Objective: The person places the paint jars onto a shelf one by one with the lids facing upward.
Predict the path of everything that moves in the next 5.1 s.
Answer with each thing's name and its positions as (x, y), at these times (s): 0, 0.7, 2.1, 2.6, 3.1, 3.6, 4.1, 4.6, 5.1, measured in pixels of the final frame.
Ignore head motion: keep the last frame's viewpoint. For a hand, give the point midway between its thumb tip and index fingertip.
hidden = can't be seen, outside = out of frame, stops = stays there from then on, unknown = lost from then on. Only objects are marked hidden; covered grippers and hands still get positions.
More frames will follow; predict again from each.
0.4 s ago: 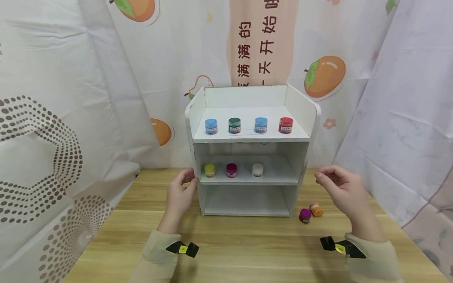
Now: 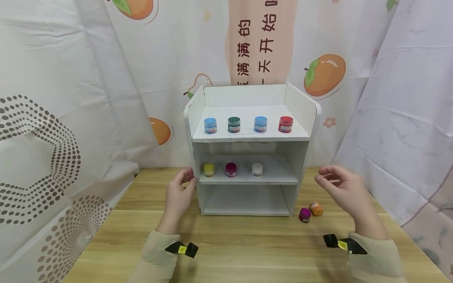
purple-lidded paint jar: (304, 215) (304, 215) (304, 216) (305, 216) (305, 215) (305, 215) (307, 204) (314, 192) (318, 185)
right hand: (323, 176) (314, 190) (309, 217) (310, 215) (312, 219) (311, 218) (313, 207) (320, 194) (324, 187)

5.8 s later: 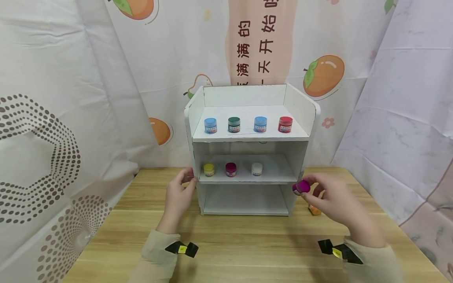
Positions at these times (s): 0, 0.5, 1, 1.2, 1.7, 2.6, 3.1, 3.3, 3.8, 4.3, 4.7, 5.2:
purple-lidded paint jar: (302, 188) (288, 180) (279, 167) stops
right hand: (307, 192) (294, 182) (285, 170) (285, 171) (285, 170) (290, 164) (321, 163) (328, 167) (328, 175) (324, 190) (323, 202) (321, 213)

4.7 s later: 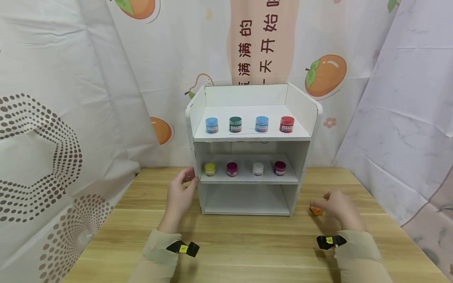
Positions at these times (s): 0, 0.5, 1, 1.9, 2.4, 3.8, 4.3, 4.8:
orange paint jar: (316, 210) (315, 208) (316, 207) (320, 204) (319, 207) (318, 206) (315, 203) (306, 204)
right hand: (324, 202) (323, 214) (323, 214) (323, 209) (324, 211) (323, 210) (317, 206) (310, 209)

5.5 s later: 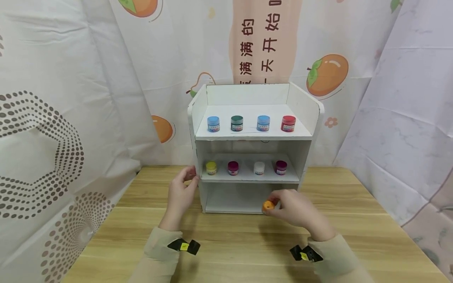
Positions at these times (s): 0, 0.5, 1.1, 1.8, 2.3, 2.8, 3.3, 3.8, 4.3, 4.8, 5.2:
orange paint jar: (268, 207) (245, 204) (226, 199) (216, 197) (212, 199) stops
left hand: (200, 173) (200, 173) (200, 173) (200, 172) (200, 172) (200, 172) (200, 172) (199, 171) (190, 173) (177, 180) (177, 187)
right hand: (271, 211) (247, 208) (228, 202) (219, 203) (215, 203) (215, 204) (216, 204) (231, 208) (290, 178) (336, 159) (328, 155)

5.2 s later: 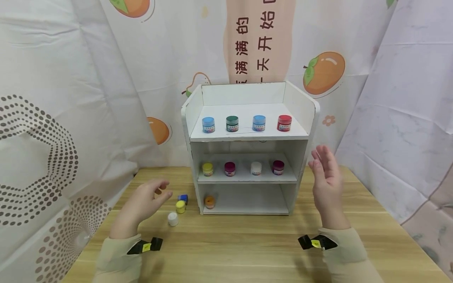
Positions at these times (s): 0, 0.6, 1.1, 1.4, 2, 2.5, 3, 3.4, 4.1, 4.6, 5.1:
white paint jar: (173, 219) (173, 219) (173, 219) (173, 219) (175, 222) (175, 221) (176, 221) (178, 222) (180, 220) (182, 219) (184, 217)
left hand: (173, 189) (175, 194) (176, 207) (179, 213) (178, 219) (180, 218) (178, 219) (181, 219) (182, 214) (185, 217) (186, 220)
right hand: (324, 154) (303, 162) stops

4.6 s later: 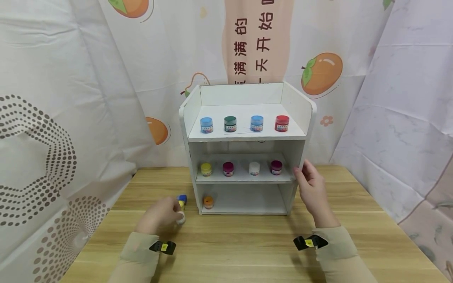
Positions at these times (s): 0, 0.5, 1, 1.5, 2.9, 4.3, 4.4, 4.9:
white paint jar: (180, 219) (182, 217) (182, 215) (182, 211) (213, 203) (229, 200) stops
left hand: (183, 217) (185, 220) (185, 222) (184, 217) (218, 205) (233, 201) stops

